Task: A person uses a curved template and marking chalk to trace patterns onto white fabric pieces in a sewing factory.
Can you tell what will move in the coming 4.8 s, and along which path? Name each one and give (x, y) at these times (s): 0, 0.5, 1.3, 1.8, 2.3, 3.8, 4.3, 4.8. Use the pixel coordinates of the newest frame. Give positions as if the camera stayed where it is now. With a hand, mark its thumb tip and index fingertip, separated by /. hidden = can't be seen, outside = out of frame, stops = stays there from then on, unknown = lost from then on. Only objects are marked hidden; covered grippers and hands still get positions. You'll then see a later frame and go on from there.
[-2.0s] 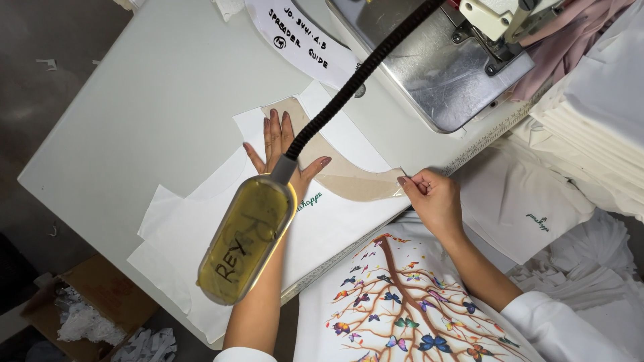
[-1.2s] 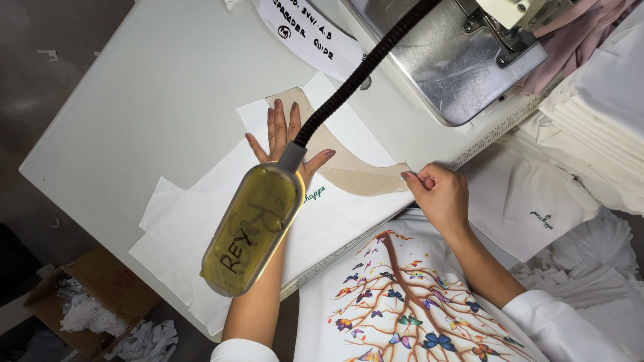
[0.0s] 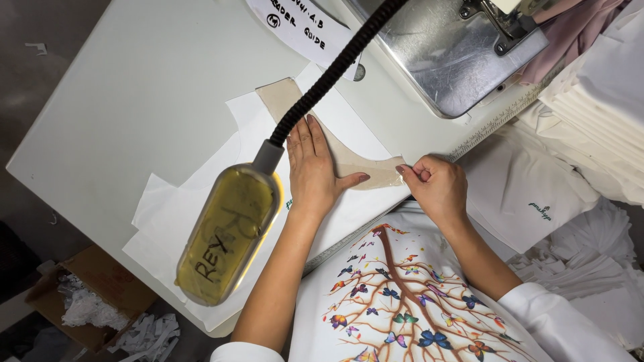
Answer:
curved cardboard template, white on one side: (328, 151) (328, 150) (296, 130) (294, 123) (292, 123) (300, 124) (314, 118) (308, 126)
small white marking chalk: hidden (397, 176) hidden hidden hidden (305, 107) (265, 111) (241, 68)
left hand: (367, 179)/(311, 120) (367, 175)/(311, 116) (302, 141)/(286, 105) (342, 147)/(278, 99) (344, 160)/(276, 99) (346, 166)/(294, 104) (354, 165)/(309, 109) (346, 162)/(294, 105)
right hand: (404, 168)/(415, 174) (406, 183)/(397, 157) (393, 173)/(379, 171) (413, 166)/(401, 164) (429, 164)/(419, 162) (312, 113)/(304, 104) (266, 109)/(260, 105) (242, 63)/(237, 54)

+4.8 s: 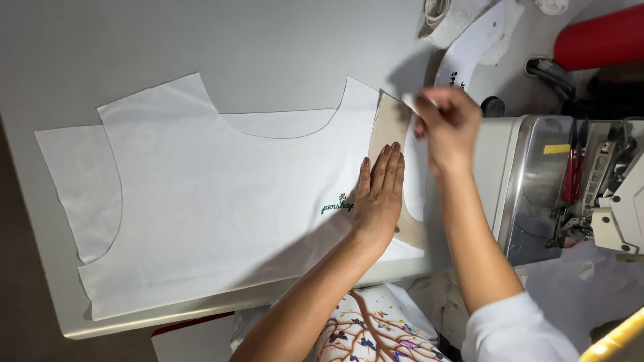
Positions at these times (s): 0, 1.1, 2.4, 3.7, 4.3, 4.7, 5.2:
curved cardboard template, white on one side: (387, 176) (388, 159) (389, 176) (404, 166) (166, 224) (171, 229) (162, 224)
left hand: (390, 225)/(399, 156) (375, 160)/(395, 134) (203, 216)/(163, 182) (129, 318)/(82, 324) (166, 319)/(109, 293) (159, 320)/(133, 287) (156, 342)/(122, 311)
right hand: (417, 101)/(422, 93) (378, 178)/(380, 177) (408, 204)/(411, 189) (400, 220)/(400, 228) (182, 271)/(186, 275) (196, 270)/(198, 278) (194, 212)/(201, 219)

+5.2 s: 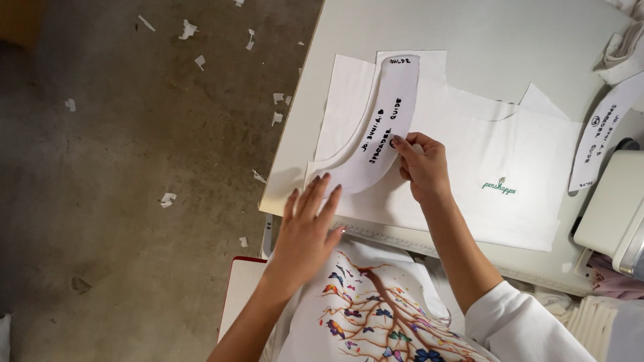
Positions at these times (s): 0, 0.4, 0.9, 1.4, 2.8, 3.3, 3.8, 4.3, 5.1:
small white marking chalk: hidden (420, 135) (423, 133) (419, 123) (416, 122) (417, 123) (415, 122) (417, 110) (422, 92)
left hand: (341, 227)/(341, 187) (342, 228)/(340, 185) (341, 227)/(339, 181) (342, 226)/(337, 181) (335, 224)/(333, 181) (334, 225)/(334, 181) (340, 226)/(337, 178) (370, 151)/(402, 89) (365, 151)/(399, 91)
right hand: (395, 140)/(396, 148) (399, 124)/(398, 136) (405, 126)/(400, 134) (401, 122)/(399, 133) (402, 127)/(400, 135) (403, 126)/(399, 134) (402, 124)/(401, 133) (407, 119)/(409, 117) (421, 97)/(420, 90)

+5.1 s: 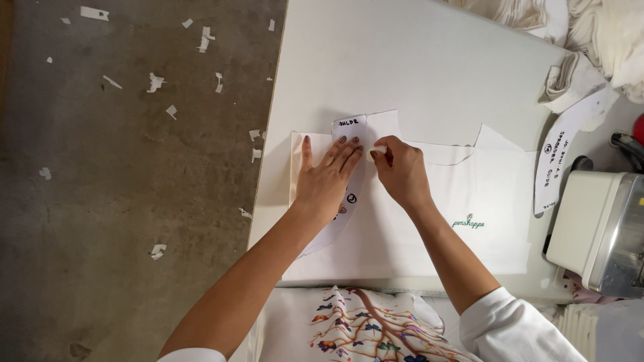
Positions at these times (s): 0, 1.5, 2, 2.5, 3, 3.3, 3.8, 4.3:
curved cardboard template, white on one side: (340, 193) (343, 194) (344, 194) (346, 196) (346, 196) (348, 192) (348, 189) (334, 181)
small white marking chalk: (379, 149) hidden hidden (351, 233) hidden hidden hidden hidden
left hand: (335, 210)/(358, 151) (334, 208)/(365, 155) (333, 193)/(367, 155) (337, 218)/(366, 156) (317, 246)/(353, 194) (318, 234)/(355, 188) (317, 248)/(356, 195) (303, 224)/(347, 172)
right hand: (380, 154)/(378, 147) (376, 182)/(369, 186) (358, 219)/(354, 222) (361, 241)/(356, 237) (346, 251)/(338, 250) (329, 256)/(320, 259) (304, 268)/(290, 274) (364, 268)/(359, 261)

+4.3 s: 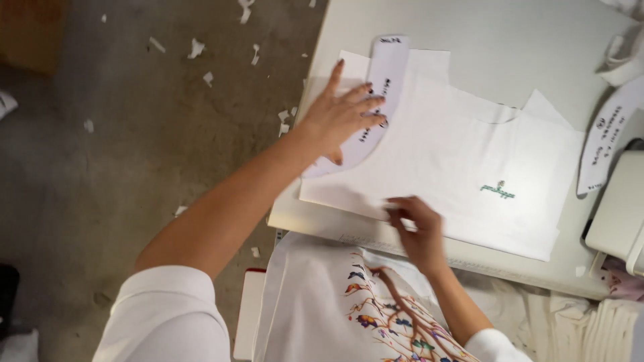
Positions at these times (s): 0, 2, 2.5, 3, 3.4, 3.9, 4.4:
curved cardboard template, white on one side: (374, 116) (434, 71) stops
white shirt panel with green logo: (443, 163) outside outside outside outside stops
white shirt panel with green logo: hidden (500, 348) (500, 348) (500, 348) (500, 348) (501, 334) outside
right hand: (392, 214)/(389, 205) outside outside outside (444, 335)/(460, 333) (464, 334)/(465, 319) outside

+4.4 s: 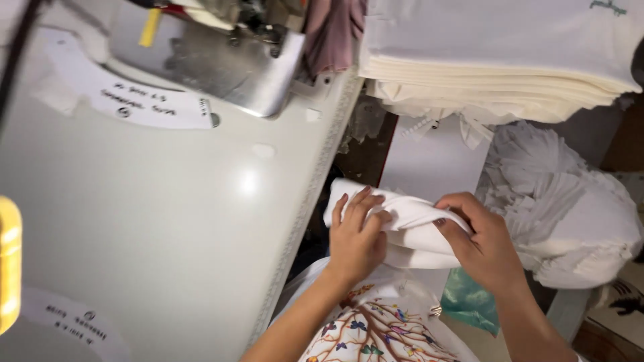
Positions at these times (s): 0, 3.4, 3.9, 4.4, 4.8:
white shirt panel with green logo: (402, 226) (284, 330) (317, 346) (186, 291) (209, 278)
right hand: (442, 214)/(436, 206) (360, 199)/(364, 204) unknown

